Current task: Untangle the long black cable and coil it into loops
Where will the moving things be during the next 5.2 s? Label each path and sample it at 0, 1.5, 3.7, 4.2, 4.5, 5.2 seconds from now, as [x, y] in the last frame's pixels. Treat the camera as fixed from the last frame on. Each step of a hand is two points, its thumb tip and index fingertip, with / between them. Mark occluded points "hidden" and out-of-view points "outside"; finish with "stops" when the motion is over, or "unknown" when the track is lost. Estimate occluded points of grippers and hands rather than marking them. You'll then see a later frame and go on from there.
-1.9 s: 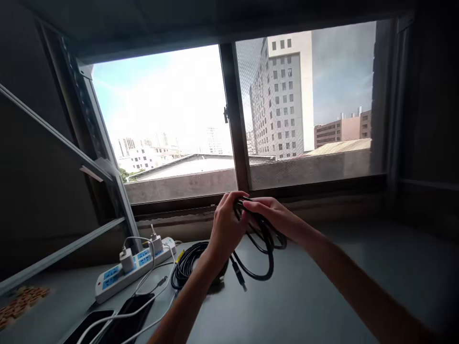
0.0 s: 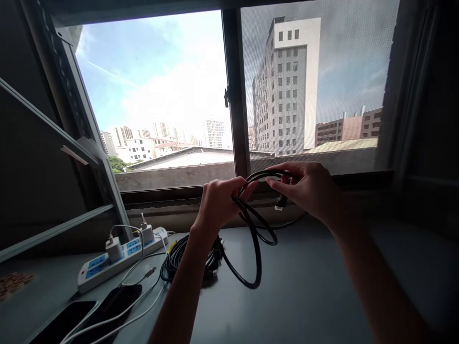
long thick black cable: [255, 218] [259, 228] [236, 206] [258, 198] [268, 194] [271, 199]
right hand: [267, 181]/[268, 173] [278, 164]/[282, 182] [272, 180]/[276, 187] [322, 144]/[319, 153] [338, 135]/[328, 145] [341, 137]/[330, 146]

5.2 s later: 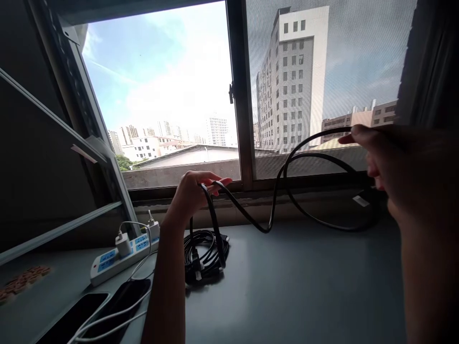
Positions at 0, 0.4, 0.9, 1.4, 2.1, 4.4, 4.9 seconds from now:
long thick black cable: [280, 196] [272, 200] [256, 219] [260, 195] [260, 200] [278, 235] [273, 206]
left hand: [229, 182]/[225, 185] [225, 187]/[224, 185] [247, 204]/[247, 205] [227, 189]/[223, 194] [230, 190]/[224, 194] [272, 219]/[270, 217] [278, 217]/[265, 218]
right hand: [357, 130]/[344, 140] [331, 139]/[322, 148] [254, 184]/[258, 190] [308, 149]/[300, 148] [305, 149]/[301, 144] [260, 189]/[264, 195] [282, 154]/[279, 166]

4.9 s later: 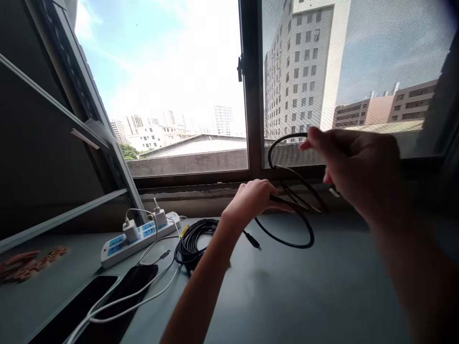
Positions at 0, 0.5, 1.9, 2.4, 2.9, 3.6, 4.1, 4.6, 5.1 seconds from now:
long thick black cable: [288, 196] [279, 194] [282, 201] [285, 225] [285, 229] [283, 234] [265, 231] [279, 233] [283, 234]
left hand: [292, 209]/[276, 209] [264, 158]/[248, 172] [258, 149]/[246, 169] [272, 163]/[260, 181] [269, 164]/[257, 187] [274, 174]/[264, 191] [267, 173]/[261, 186] [273, 167]/[265, 188] [277, 163]/[266, 188]
right hand: [308, 133]/[299, 150] [332, 135]/[322, 153] [298, 165]/[289, 153] [279, 197]/[269, 187] [271, 203]/[275, 211] [266, 208]/[278, 216] [257, 204]/[270, 206] [260, 187]/[282, 198] [264, 178]/[285, 202]

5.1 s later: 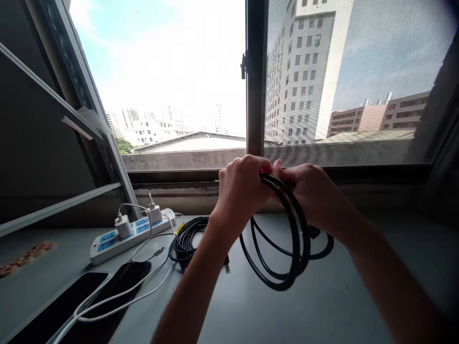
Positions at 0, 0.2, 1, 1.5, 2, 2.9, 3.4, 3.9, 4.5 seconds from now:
long thick black cable: [283, 232] [283, 233] [275, 246] [283, 202] [296, 208] [309, 182] [305, 177] [293, 176] [254, 190]
left hand: [280, 161]/[267, 186] [279, 163]/[267, 186] [268, 198]/[276, 199] [266, 162]/[261, 139] [267, 162]/[262, 141] [276, 144]/[265, 176] [274, 149]/[266, 174] [267, 148]/[259, 167] [247, 151]/[241, 166]

